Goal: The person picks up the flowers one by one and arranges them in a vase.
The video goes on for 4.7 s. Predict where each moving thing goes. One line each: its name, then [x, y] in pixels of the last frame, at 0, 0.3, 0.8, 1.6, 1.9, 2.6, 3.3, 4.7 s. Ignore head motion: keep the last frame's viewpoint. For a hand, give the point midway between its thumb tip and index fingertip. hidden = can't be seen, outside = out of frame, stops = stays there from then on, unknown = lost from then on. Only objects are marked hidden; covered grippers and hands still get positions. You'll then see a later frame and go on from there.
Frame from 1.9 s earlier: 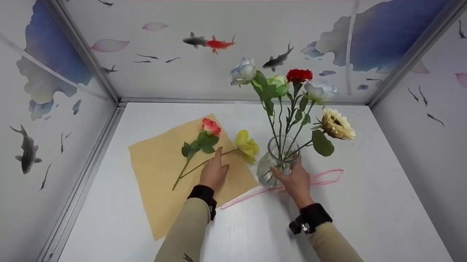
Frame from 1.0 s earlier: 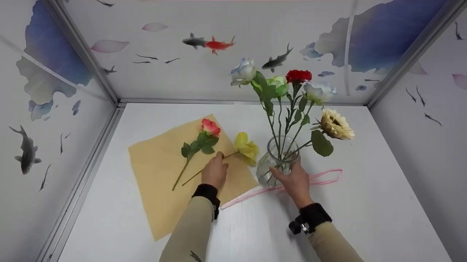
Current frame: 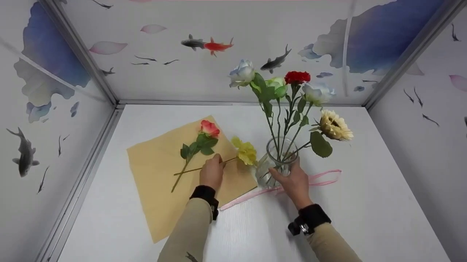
yellow flower: [243, 154] [242, 148] [236, 134] [220, 116] [219, 114] [222, 117] [200, 99] [210, 99]
left hand: [228, 164] [227, 163] [225, 151] [223, 137] [225, 135] [236, 135] [235, 125] [243, 123]

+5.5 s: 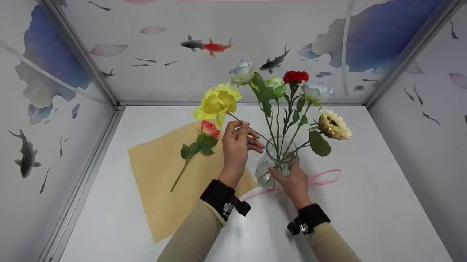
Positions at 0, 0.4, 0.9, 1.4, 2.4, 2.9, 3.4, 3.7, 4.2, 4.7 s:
yellow flower: [220, 105] [223, 109] [235, 107] [239, 101] [245, 157] stops
left hand: [251, 125] [255, 127] [261, 127] [266, 131] [251, 154] unknown

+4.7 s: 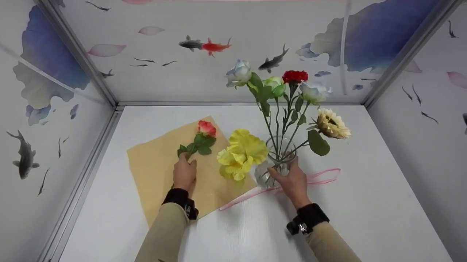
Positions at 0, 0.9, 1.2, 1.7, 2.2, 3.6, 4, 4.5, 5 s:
pink rose with leaves: [196, 146] [196, 148] [196, 148] [197, 143] [198, 120] [176, 96] [186, 101] [217, 124] [246, 147]
left hand: [196, 156] [193, 162] [192, 163] [192, 157] [198, 139] [218, 114] [228, 111] [262, 130] [289, 151]

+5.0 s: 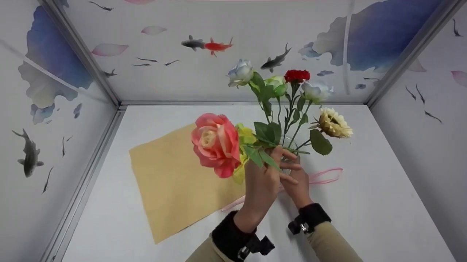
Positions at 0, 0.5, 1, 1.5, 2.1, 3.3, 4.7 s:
pink rose with leaves: [248, 146] [251, 135] [255, 124] [263, 119] [271, 114] [273, 133] [269, 130]
left hand: [291, 150] [282, 138] [275, 130] [273, 134] [272, 136] [272, 140] unknown

